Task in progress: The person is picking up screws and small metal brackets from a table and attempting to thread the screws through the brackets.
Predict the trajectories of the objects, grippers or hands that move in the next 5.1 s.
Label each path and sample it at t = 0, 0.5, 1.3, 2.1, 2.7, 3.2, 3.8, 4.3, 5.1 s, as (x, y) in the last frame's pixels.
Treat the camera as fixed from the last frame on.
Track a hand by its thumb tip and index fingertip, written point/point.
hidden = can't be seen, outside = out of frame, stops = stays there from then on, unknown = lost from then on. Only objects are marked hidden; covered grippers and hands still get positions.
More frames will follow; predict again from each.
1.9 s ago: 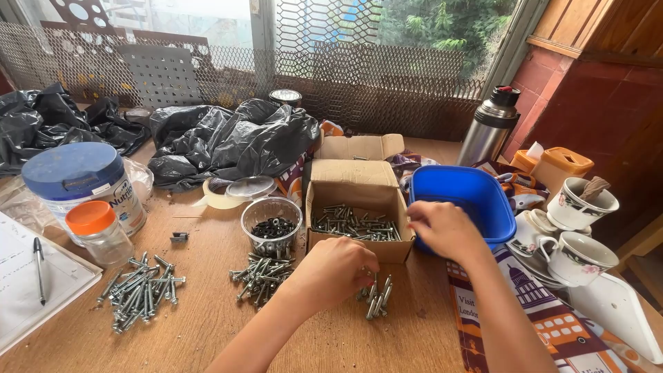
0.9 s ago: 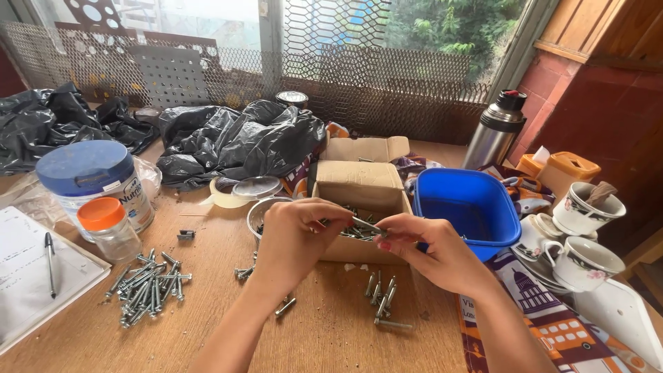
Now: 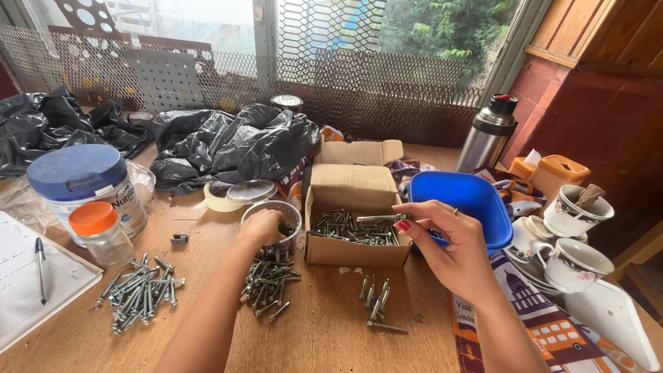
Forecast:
long silver hex-head screw: (380, 219) (384, 218) (378, 212) (380, 217) (381, 219) (395, 223) (389, 230) (383, 220) (382, 221)
small dark metal washer: hidden hidden (348, 199) (351, 202) (356, 205) (363, 220) (369, 228) (362, 219) (364, 221)
left hand: (285, 238)/(285, 226) (288, 219)/(288, 217) (342, 211)/(343, 195) (349, 217)/(348, 199) (350, 219)/(353, 202) (360, 234)/(362, 211) (367, 243)/(370, 219) (368, 232)/(362, 210) (363, 234)/(359, 211)
right hand: (406, 225)/(394, 210) (410, 225)/(397, 206) (404, 231)/(399, 216) (404, 234)/(401, 222) (408, 236)/(408, 226) (427, 235)/(421, 220) (424, 220)/(422, 251) (409, 229)/(400, 211) (408, 229)/(397, 212)

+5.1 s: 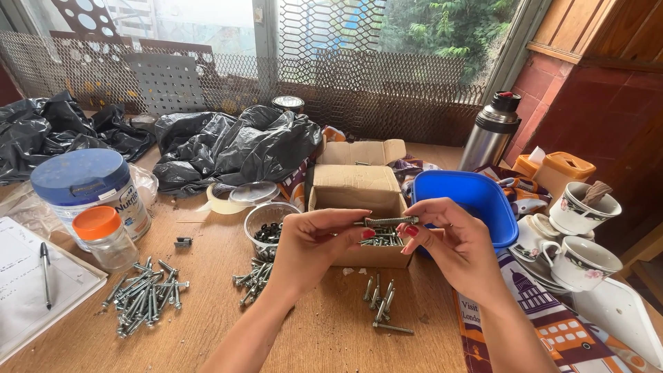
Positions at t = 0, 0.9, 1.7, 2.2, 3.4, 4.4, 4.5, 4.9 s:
long silver hex-head screw: (387, 222) (386, 228) (386, 228) (383, 223) (383, 230) (387, 236) (384, 232) (381, 227)
small dark metal washer: (369, 222) (372, 228) (373, 229) (371, 225) (375, 231) (381, 236) (378, 232) (373, 228)
left hand: (368, 236)/(364, 212) (369, 242)/(370, 219) (372, 242)/(371, 218) (369, 238)/(367, 217) (375, 245)/(372, 219) (378, 247)/(379, 224) (375, 244)/(375, 221) (372, 242)/(369, 218)
right hand: (414, 229)/(403, 212) (416, 223)/(401, 227) (415, 225)/(402, 229) (408, 230)/(402, 204) (413, 225)/(397, 230) (417, 220)/(414, 262) (413, 218)/(408, 261) (407, 234)/(399, 218)

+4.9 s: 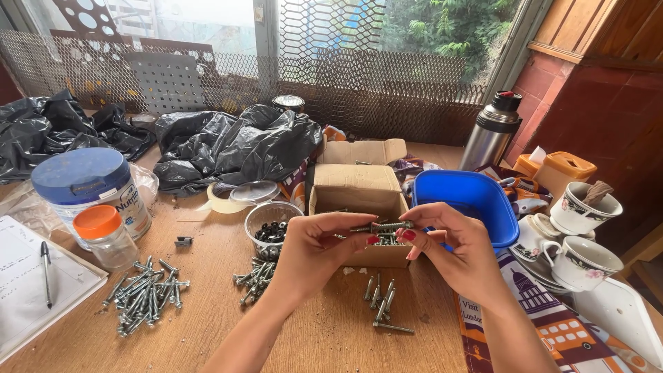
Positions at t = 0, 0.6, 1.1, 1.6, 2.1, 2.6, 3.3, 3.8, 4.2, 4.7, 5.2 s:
small dark metal washer: (374, 228) (376, 228) (380, 232) (375, 228) (377, 232) (377, 230) (378, 232) (385, 240) (373, 227) (384, 239) (381, 234)
left hand: (372, 242)/(370, 217) (375, 241)/(374, 217) (377, 246)/(375, 221) (374, 240)/(376, 222) (373, 244)/(377, 226) (374, 239)/(378, 223) (375, 242)/(379, 225) (381, 252)/(385, 236) (372, 238)/(373, 221) (380, 250)/(387, 232) (375, 245)/(381, 227)
right hand: (408, 234)/(400, 218) (410, 227)/(394, 222) (411, 231)/(398, 233) (402, 238)/(406, 213) (406, 238)/(401, 235) (405, 236)/(404, 212) (418, 230)/(401, 221) (414, 230)/(416, 266) (399, 235)/(400, 216) (412, 224)/(415, 260) (403, 235)/(398, 225)

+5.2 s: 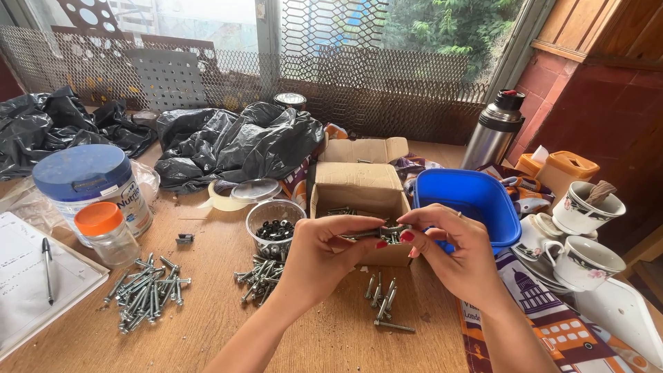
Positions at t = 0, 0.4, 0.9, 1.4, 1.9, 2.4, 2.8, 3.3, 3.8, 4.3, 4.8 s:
long silver hex-head screw: (377, 232) (382, 238) (379, 238) (375, 231) (386, 241) (377, 235) (385, 242) (381, 240) (391, 242) (380, 222) (389, 230)
small dark metal washer: (382, 232) (388, 238) (386, 238) (381, 230) (391, 241) (385, 235) (392, 243) (389, 240) (392, 242) (380, 228) (387, 237)
left hand: (377, 243)/(383, 226) (382, 248)/(389, 229) (381, 248)/(387, 229) (375, 241)/(381, 223) (387, 253)/(393, 237) (379, 246)/(385, 228) (388, 253)/(393, 239) (386, 250)/(391, 232) (395, 259)/(402, 240) (381, 242)/(385, 221) (390, 248)/(384, 201)
right hand: (404, 234)/(399, 224) (411, 225)/(416, 264) (411, 231)/(404, 232) (399, 238)/(399, 220) (411, 227)/(422, 272) (403, 239)/(398, 231) (412, 229)/(421, 272) (400, 241)/(395, 240) (414, 234)/(405, 259) (385, 251)/(369, 239) (370, 263)/(376, 247)

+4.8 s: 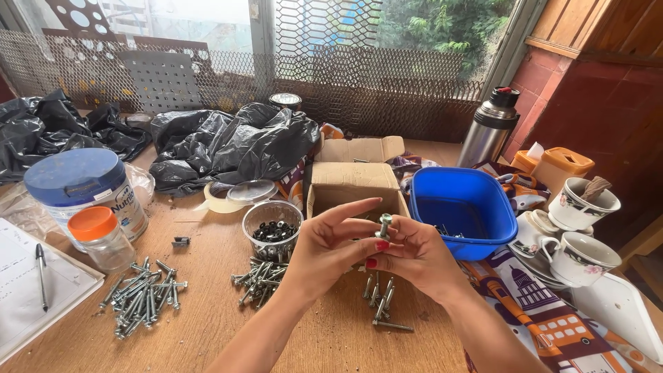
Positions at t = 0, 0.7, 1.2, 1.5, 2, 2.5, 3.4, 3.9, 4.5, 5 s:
left hand: (385, 246)/(379, 200) (385, 245)/(380, 206) (380, 239)/(377, 209) (389, 246)/(386, 213) (382, 240)/(377, 211) (380, 234)/(375, 208) (387, 241)/(380, 209) (381, 236)/(376, 208) (384, 237)/(378, 210) (384, 241)/(380, 214)
right hand: (366, 262)/(371, 246) (365, 260)/(370, 244) (376, 247)/(363, 237) (362, 263)/(364, 239) (372, 250)/(364, 239) (376, 243)/(362, 234) (372, 249)/(364, 239) (372, 247)/(366, 238) (374, 248)/(365, 240) (372, 252)/(363, 244)

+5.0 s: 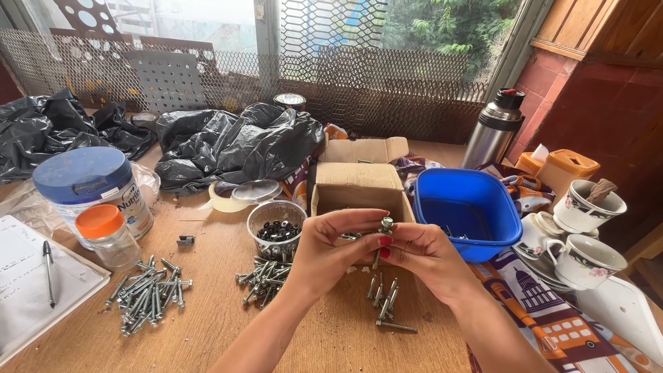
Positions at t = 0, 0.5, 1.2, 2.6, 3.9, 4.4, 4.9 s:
long silver hex-head screw: (382, 239) (380, 239) (379, 237) (381, 234) (377, 229) (439, 195) (444, 228)
small dark metal washer: (385, 230) (383, 228) (382, 227) (382, 225) (376, 218) (435, 188) hidden
left hand: (388, 241)/(384, 215) (387, 241)/(384, 213) (386, 236)/(381, 208) (387, 235)/(390, 210) (377, 224)/(382, 201) (286, 209)/(291, 200) (274, 242)/(280, 238)
right hand: (376, 253)/(367, 244) (377, 250)/(367, 239) (383, 249)/(369, 235) (374, 254)/(367, 234) (372, 256)/(371, 244) (445, 203)/(442, 199) (447, 219)/(445, 213)

